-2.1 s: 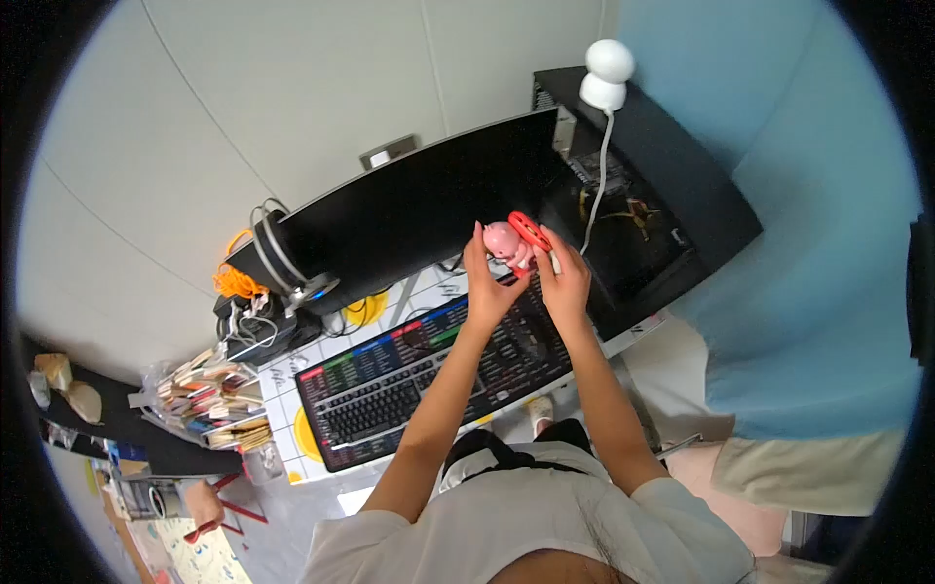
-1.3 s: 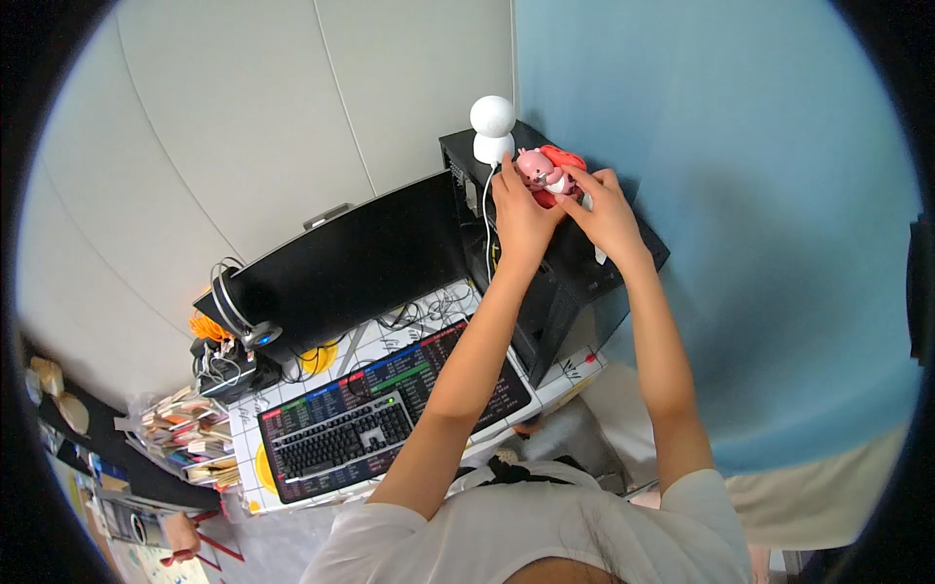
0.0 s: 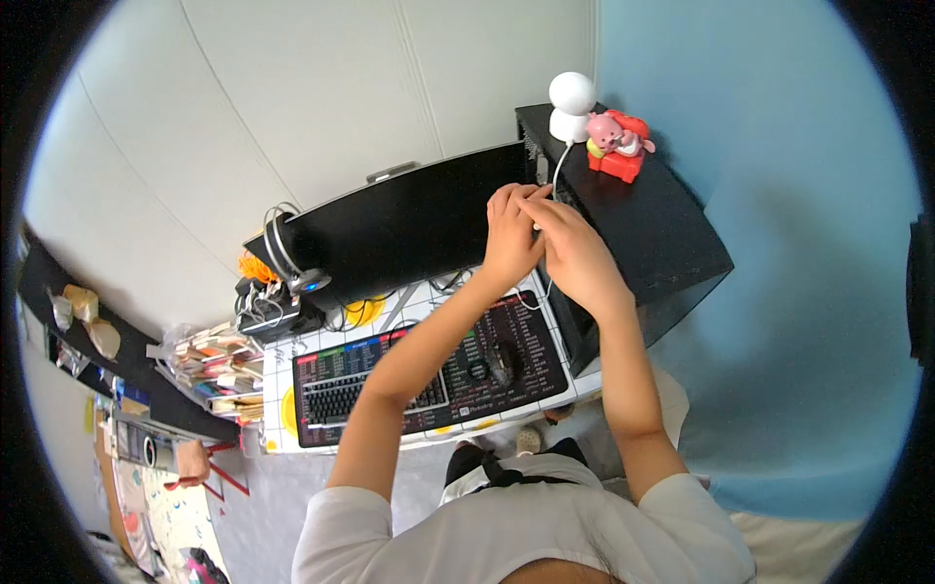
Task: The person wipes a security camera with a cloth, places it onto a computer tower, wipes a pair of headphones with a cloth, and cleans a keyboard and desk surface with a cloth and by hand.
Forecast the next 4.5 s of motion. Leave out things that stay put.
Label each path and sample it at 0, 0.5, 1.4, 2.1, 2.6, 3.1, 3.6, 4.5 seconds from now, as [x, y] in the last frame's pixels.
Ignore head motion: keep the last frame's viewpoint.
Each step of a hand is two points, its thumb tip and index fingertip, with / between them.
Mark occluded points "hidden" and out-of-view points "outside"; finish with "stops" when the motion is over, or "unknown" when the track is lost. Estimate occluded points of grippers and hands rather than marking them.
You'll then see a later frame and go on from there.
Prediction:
white wiping cloth: [534, 283] [397, 344] [311, 397] [295, 384] [287, 376] stops
crumpled white tissue: hidden hidden [274, 291] [274, 291] [274, 291] [274, 291] [270, 294] [268, 320]
left hand: [551, 226]/[552, 188] [401, 309]/[381, 273] [307, 392]/[285, 375] [301, 383]/[289, 366] [283, 372]/[271, 356] [267, 321]/[259, 299] [273, 321]/[262, 302] [266, 301]/[270, 285]
right hand: [553, 238]/[530, 200] [402, 295]/[382, 265] [305, 376]/[300, 360] [307, 362]/[304, 353] [285, 354]/[287, 344] [269, 305]/[266, 295] [273, 309]/[275, 299] [269, 332]/[272, 323]

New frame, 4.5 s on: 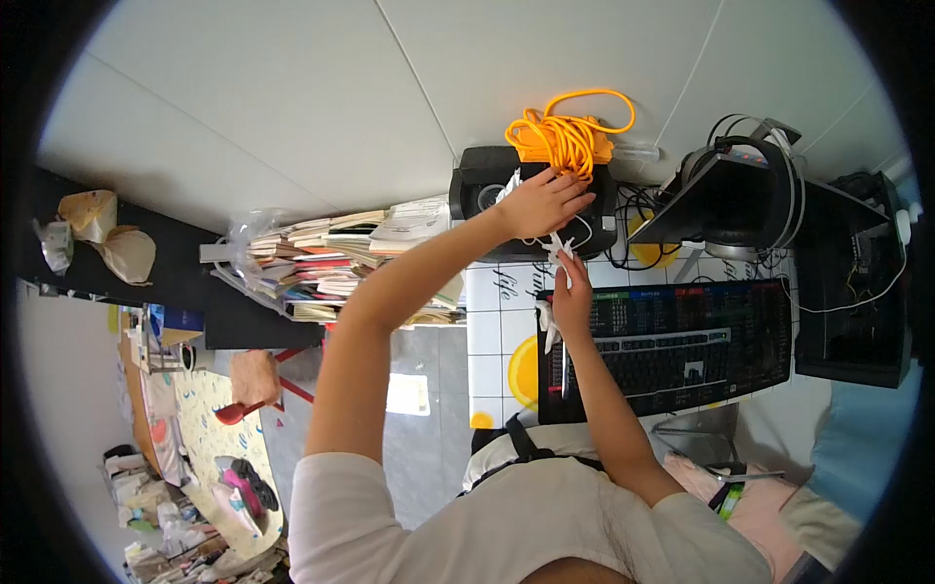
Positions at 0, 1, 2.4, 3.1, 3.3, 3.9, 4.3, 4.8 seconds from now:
crumpled white tissue: [557, 248] [556, 245] [578, 306] [580, 323] [585, 325] [573, 306] [585, 311] [573, 313]
twisted white tissue: [510, 185] [515, 191] [572, 308] hidden hidden hidden hidden hidden
left hand: [575, 219]/[597, 196] [520, 222]/[515, 198] [569, 311]/[575, 292] [580, 340]/[582, 323] [577, 337]/[579, 322] [570, 325]/[570, 306] [582, 309]/[587, 293] [574, 320]/[574, 304]
right hand: [562, 271]/[562, 254] [558, 271]/[561, 251] [587, 285]/[572, 283] [587, 318]/[577, 308] [582, 325]/[579, 313] [576, 306]/[572, 292] [591, 296]/[582, 288] [582, 304]/[578, 298]

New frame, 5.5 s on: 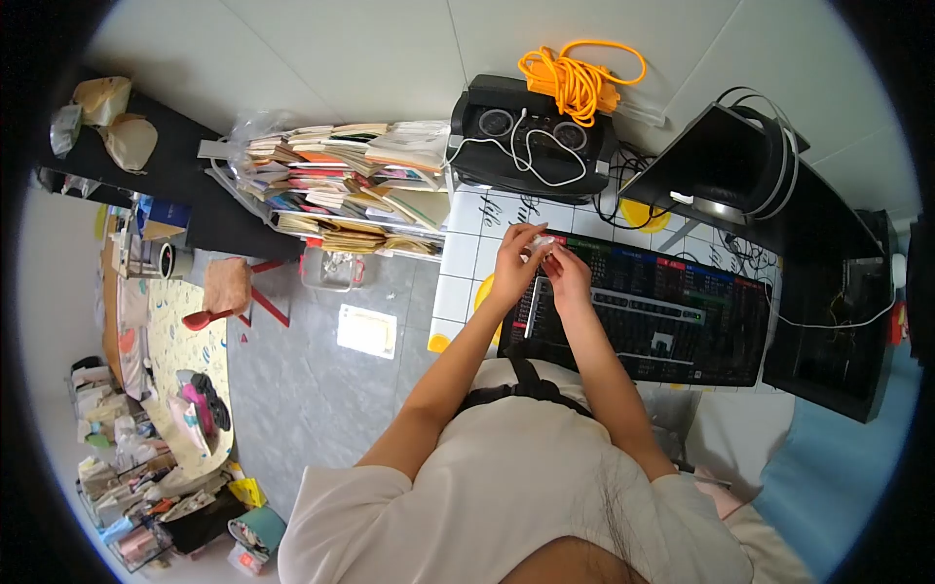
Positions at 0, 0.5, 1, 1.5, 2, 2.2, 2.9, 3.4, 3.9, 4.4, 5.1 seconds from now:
crumpled white tissue: [544, 242] [564, 263] [562, 256] [545, 262] [549, 262] [544, 267] [548, 272] [544, 270] [546, 265] [542, 275] [542, 274]
left hand: [550, 244]/[551, 232] [566, 272]/[571, 257] [556, 268]/[562, 252] [549, 263]/[548, 254] [542, 261]/[544, 252] [545, 279]/[540, 263] [515, 256]/[526, 249] [530, 241]/[536, 236] [552, 248]/[560, 238] [539, 279]/[543, 266] [542, 280]/[552, 263]
right hand: [561, 245]/[556, 243] [575, 259]/[569, 256] [579, 253]/[571, 251] [556, 258]/[547, 258] [558, 259]/[554, 259] [557, 262]/[552, 260] [556, 266]/[552, 265] [552, 263]/[546, 262] stops

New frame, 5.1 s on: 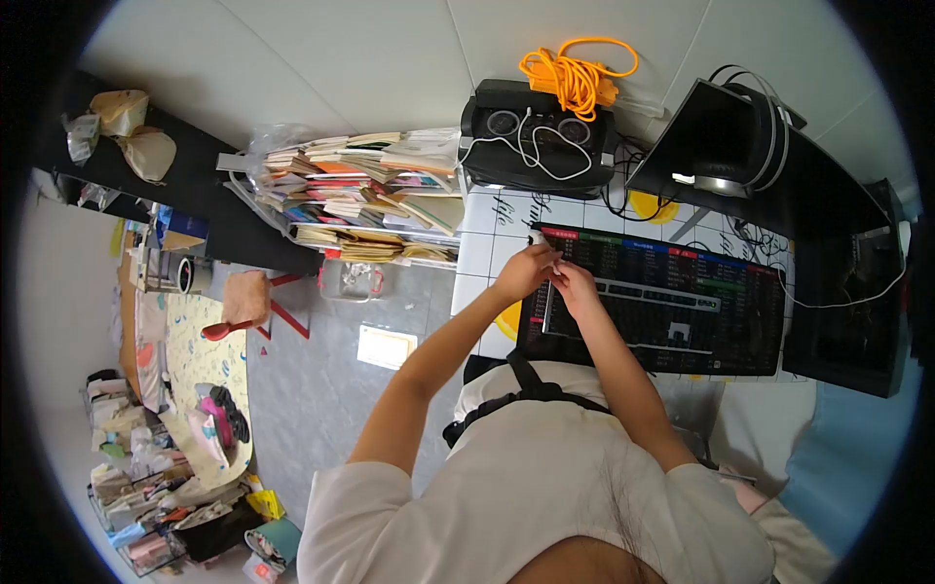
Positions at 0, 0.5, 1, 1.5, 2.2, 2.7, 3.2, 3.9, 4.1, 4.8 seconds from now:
crumpled white tissue: [555, 266] [551, 262] [552, 267] [531, 270] [542, 270] [535, 268] [533, 278] [521, 280] hidden hidden
left hand: [555, 271]/[565, 254] [553, 266]/[546, 259] [556, 273]/[556, 263] [538, 272]/[540, 259] [540, 280]/[535, 278] [537, 271]/[536, 265] [536, 281]/[534, 274] [523, 290]/[520, 276] [503, 297]/[502, 288] [317, 299]/[302, 296]
right hand: [563, 261]/[557, 260] [561, 259]/[555, 259] [562, 260]/[556, 265] [546, 262]/[541, 267] [543, 268]/[543, 275] [549, 260]/[543, 266] [543, 270]/[537, 279] [527, 272]/[517, 279] [509, 282]/[500, 293] [343, 307]/[346, 300]

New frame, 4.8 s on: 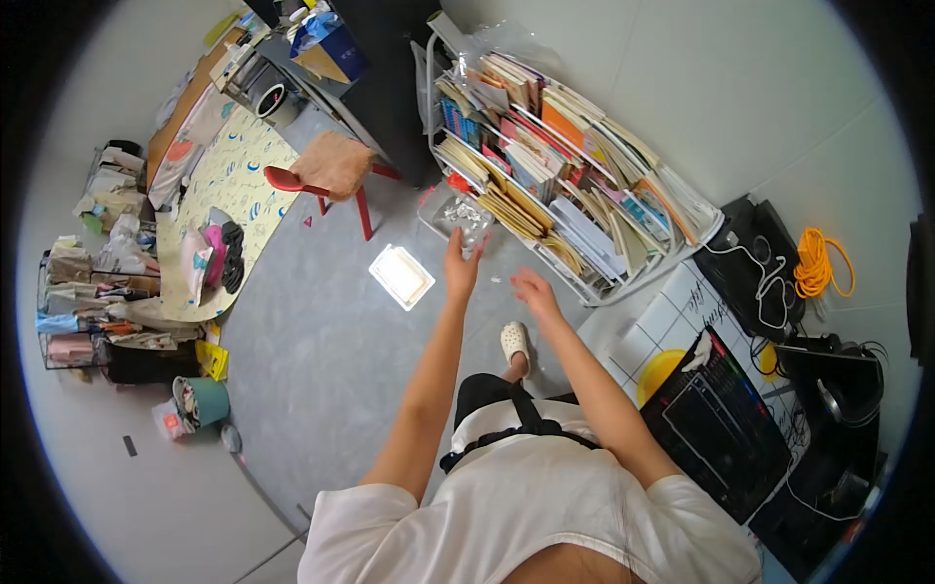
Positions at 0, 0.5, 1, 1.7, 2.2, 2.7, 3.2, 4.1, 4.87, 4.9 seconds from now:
white wiping cloth: [700, 352] [700, 352] [700, 352] [695, 336] [720, 327] [692, 290] [743, 339] [710, 294] [693, 296] [694, 296]
left hand: [485, 247]/[464, 230] [483, 260]/[467, 231] [607, 290]/[619, 260] [680, 339]/[695, 316] [664, 349]/[678, 326] [659, 338]/[674, 325] [671, 342]/[679, 326] [661, 346]/[668, 333] [643, 343]/[649, 328] [642, 344]/[649, 329]
right hand: [521, 281]/[520, 272] [500, 274]/[499, 259] [602, 308]/[617, 287] [683, 357]/[688, 337] [720, 326]/[738, 326] [677, 314]/[684, 292] [729, 340]/[746, 336] [692, 309]/[705, 289] [680, 324]/[686, 301] [682, 321]/[690, 298]

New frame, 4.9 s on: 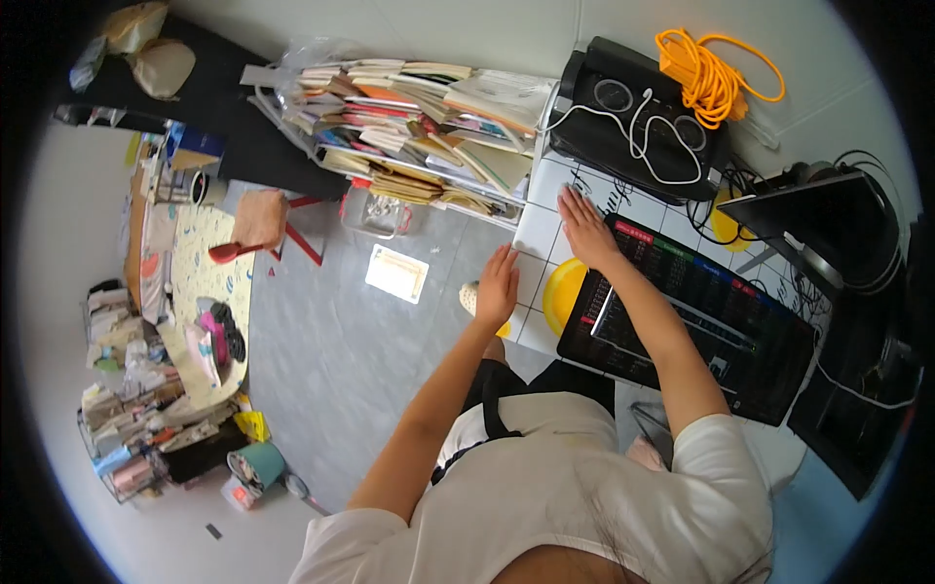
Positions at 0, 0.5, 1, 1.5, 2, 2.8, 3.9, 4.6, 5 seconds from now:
white wiping cloth: [570, 191] [525, 195] [526, 246] [594, 186] [589, 215] stops
small white scrap: hidden hidden hidden hidden [593, 259] [551, 301] [501, 253] hidden hidden
left hand: [519, 271]/[521, 252] [508, 317]/[497, 297] [517, 325]/[500, 305] [528, 330]/[507, 304] [528, 330]/[508, 305] [558, 309]/[552, 291] [506, 258]/[503, 259] [338, 230]/[311, 228] [398, 227]/[393, 211]
right hand: [569, 225]/[565, 196] [531, 229]/[526, 197] [531, 288]/[526, 246] [568, 228]/[591, 195] [590, 260]/[597, 243] [562, 293]/[555, 293] [506, 249]/[507, 262] [372, 239]/[369, 247] [414, 246]/[409, 252]

